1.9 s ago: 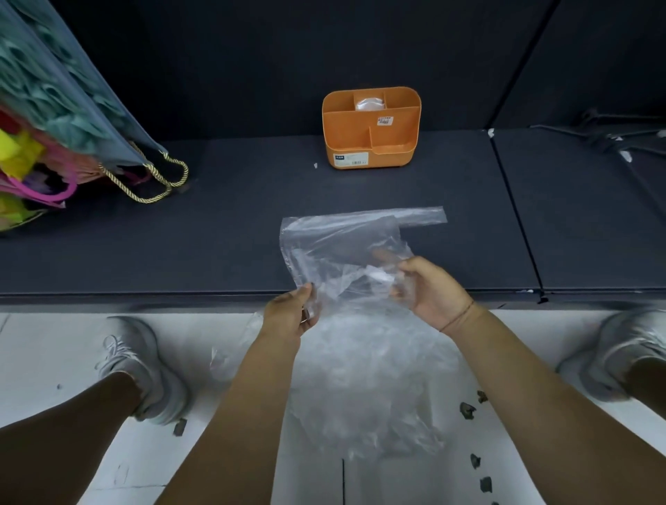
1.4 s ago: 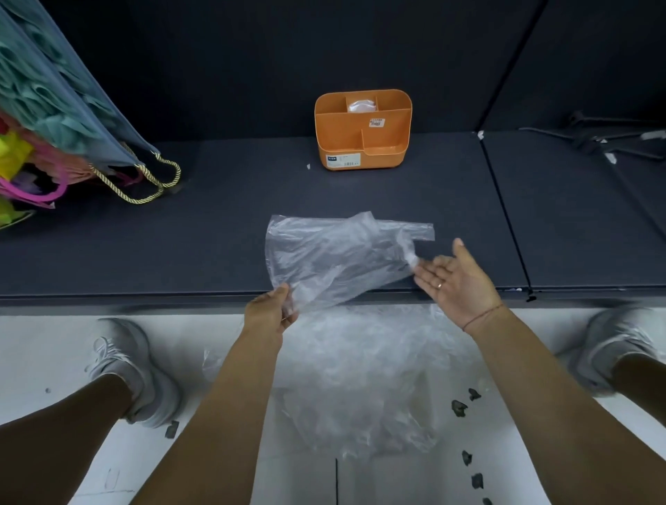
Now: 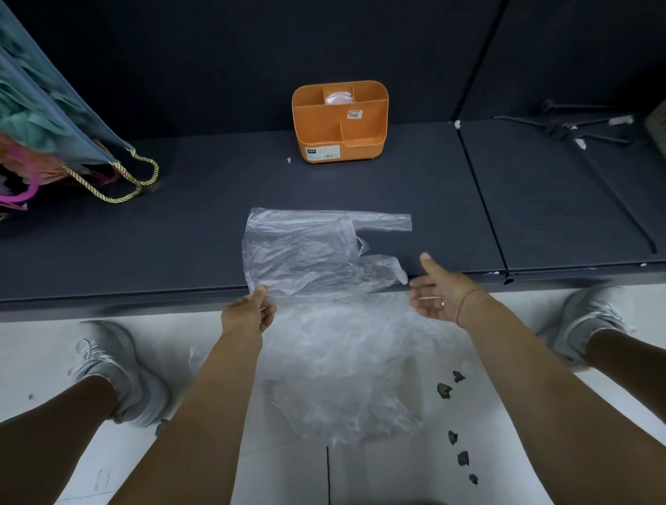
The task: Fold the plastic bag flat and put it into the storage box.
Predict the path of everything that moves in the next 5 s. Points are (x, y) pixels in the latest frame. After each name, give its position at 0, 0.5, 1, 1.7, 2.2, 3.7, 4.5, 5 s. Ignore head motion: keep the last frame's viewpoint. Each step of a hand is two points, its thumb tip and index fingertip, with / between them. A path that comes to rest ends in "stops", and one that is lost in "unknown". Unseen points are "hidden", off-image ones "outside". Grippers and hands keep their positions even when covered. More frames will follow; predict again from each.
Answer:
clear plastic bag: (317, 253) (314, 254) (311, 255) (306, 255) (306, 256) (315, 259) (305, 257) (302, 261)
left hand: (264, 284)/(266, 292) (259, 287)/(260, 297) (259, 290)/(258, 299) (255, 297)/(257, 308) (336, 258)/(317, 237) (335, 250)/(337, 261) (345, 234)/(352, 252) (359, 241)/(366, 252)
right hand: (416, 256)/(409, 287) (420, 273)/(417, 278) (416, 264)/(411, 271) (421, 269)/(414, 267) (382, 270)/(383, 272) (381, 251)/(393, 253) (379, 232)/(379, 233) (378, 241)/(368, 244)

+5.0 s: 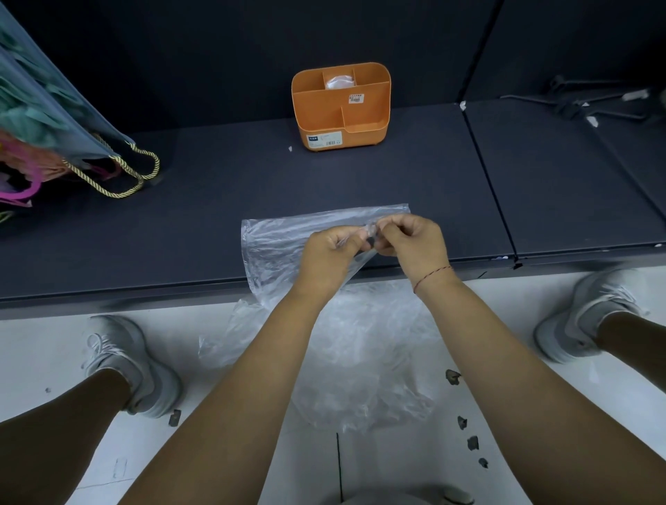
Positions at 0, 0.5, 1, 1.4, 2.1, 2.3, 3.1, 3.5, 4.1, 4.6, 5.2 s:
clear plastic bag: (307, 250) (306, 249) (330, 262) (331, 261) (335, 261) (330, 259) (301, 260) (331, 264) (334, 227) (330, 233) (341, 229)
left hand: (364, 229)/(372, 240) (363, 230)/(371, 242) (354, 227)/(357, 248) (351, 223)/(354, 244) (332, 218)/(340, 242) (327, 213)/(337, 237) (376, 230)/(377, 233) (305, 257)/(278, 249) (309, 224)/(278, 207) (318, 264)/(283, 241) (282, 263)/(256, 239)
right hand: (384, 228)/(373, 231) (379, 224)/(374, 233) (402, 210)/(408, 235) (389, 217)/(389, 239) (392, 211)/(392, 234) (372, 236)/(376, 240) (379, 220)/(379, 218) (413, 244)/(408, 244) (449, 234)/(448, 233) (436, 241)/(434, 250) (452, 240)/(450, 250)

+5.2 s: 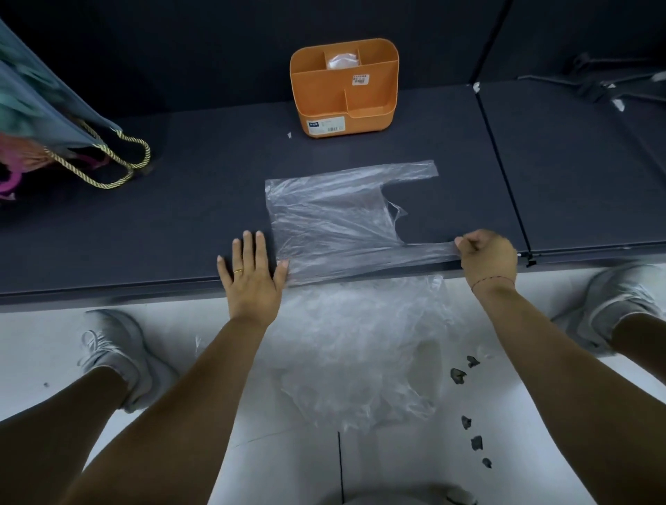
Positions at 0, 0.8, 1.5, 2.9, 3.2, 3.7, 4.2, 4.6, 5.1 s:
left hand: (281, 259)/(254, 234) (280, 286)/(282, 290) (298, 209)/(283, 184) (308, 273)/(309, 271) (276, 265)/(277, 265) (261, 205)/(263, 218) (262, 201)/(247, 198) (293, 218)/(285, 193) (300, 221)/(273, 192)
right hand: (461, 235)/(459, 246) (464, 243)/(457, 258) (306, 209)/(315, 179) (377, 285)/(372, 260) (415, 267)/(416, 264) (416, 196)/(419, 204) (423, 188)/(436, 185) (302, 214)/(307, 185) (383, 210)/(405, 177)

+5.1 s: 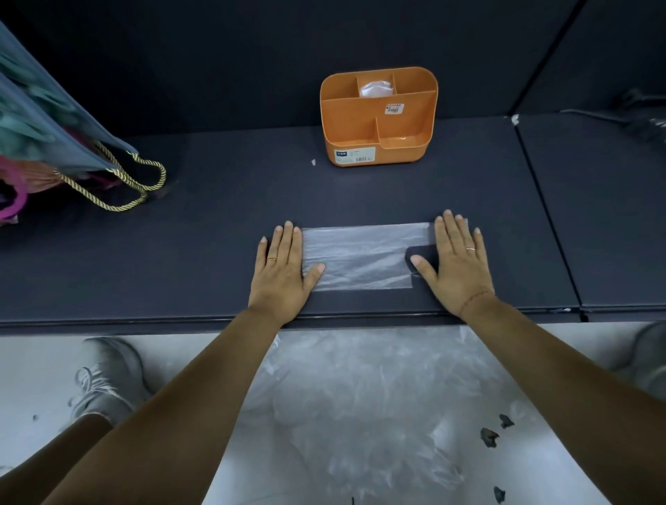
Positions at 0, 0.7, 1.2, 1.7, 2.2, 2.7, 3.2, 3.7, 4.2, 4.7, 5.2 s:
clear plastic bag: (369, 255) (379, 264) (383, 272) (387, 269) (405, 265) (392, 269) (394, 267) (390, 272) (385, 289) (343, 273) (350, 287)
left hand: (323, 260)/(294, 224) (337, 282)/(352, 248) (337, 301)/(341, 301) (297, 269)/(300, 278) (320, 279)/(323, 261) (333, 289)/(314, 256) (344, 289)/(319, 263) (339, 291)/(313, 258) (452, 312)/(439, 276) (365, 272)/(379, 264) (311, 253)/(318, 257)
right hand: (416, 252)/(439, 215) (407, 287)/(411, 289) (405, 293)/(395, 292) (429, 252)/(426, 262) (363, 265)/(354, 235) (432, 268)/(457, 231) (472, 246)/(476, 244) (480, 274)/(480, 262) (469, 302)/(463, 303) (391, 310)/(374, 285) (387, 296)/(384, 294)

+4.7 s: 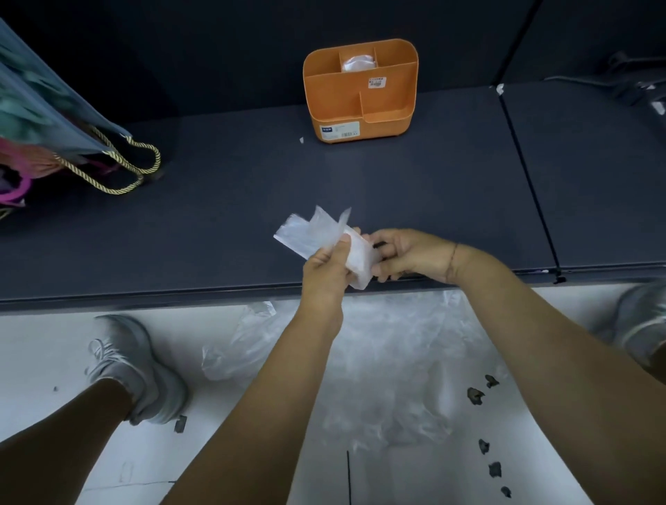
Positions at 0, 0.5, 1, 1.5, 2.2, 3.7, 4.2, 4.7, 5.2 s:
clear plastic bag: (328, 242) (338, 257) (333, 256) (330, 249) (325, 249) (354, 238) (382, 208) (408, 212) (416, 158)
orange storage box: (360, 91) (360, 91) (360, 91) (360, 91) (360, 91) (360, 91) (360, 91) (360, 88) (364, 158)
left hand: (348, 239)/(361, 231) (300, 226)/(307, 230) (363, 295)/(339, 254) (333, 270)/(344, 268) (308, 250)/(297, 234) (345, 233)/(346, 232) (344, 189)/(347, 194) (371, 132)/(355, 114) (375, 216)/(360, 195)
right hand: (375, 275)/(359, 253) (373, 264)/(370, 262) (367, 253)/(366, 260) (376, 284)/(348, 252) (330, 241)/(336, 248) (372, 242)/(369, 244) (394, 206)/(388, 205) (421, 209)/(412, 210) (430, 149)/(423, 148)

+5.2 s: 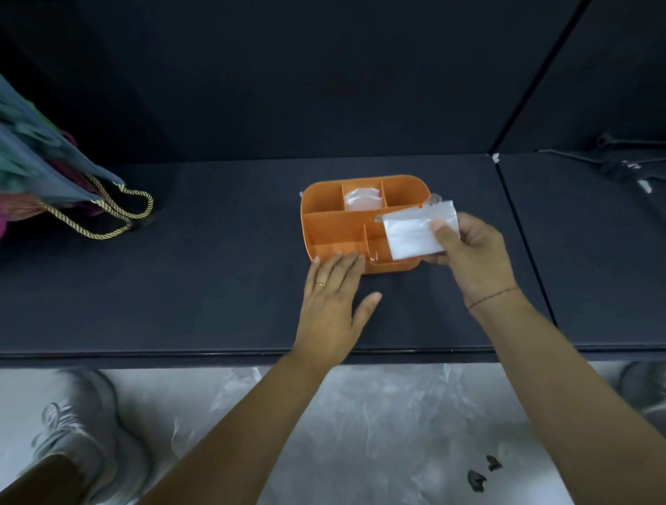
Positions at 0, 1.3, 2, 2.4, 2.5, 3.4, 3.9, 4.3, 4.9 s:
clear plastic bag: (419, 230) (365, 215) (361, 208) (362, 213) (367, 213) (366, 218) (361, 182) (365, 136) (366, 138)
orange storage box: (366, 224) (367, 244) (367, 244) (367, 244) (367, 244) (364, 245) (365, 203) (366, 157) (366, 161)
left hand: (375, 285)/(359, 258) (358, 262)/(327, 222) (361, 263)/(330, 220) (361, 263)/(329, 221) (361, 264)/(329, 221) (368, 321)/(354, 273) (359, 270)/(348, 223) (355, 218)/(347, 174) (328, 345)/(299, 302)
right hand: (434, 222)/(427, 222) (362, 221)/(363, 214) (355, 218)/(368, 218) (357, 215)/(356, 213) (369, 203)/(363, 200) (381, 219)/(380, 207) (386, 404)/(428, 364) (421, 382)/(422, 382) (425, 386)/(435, 375)

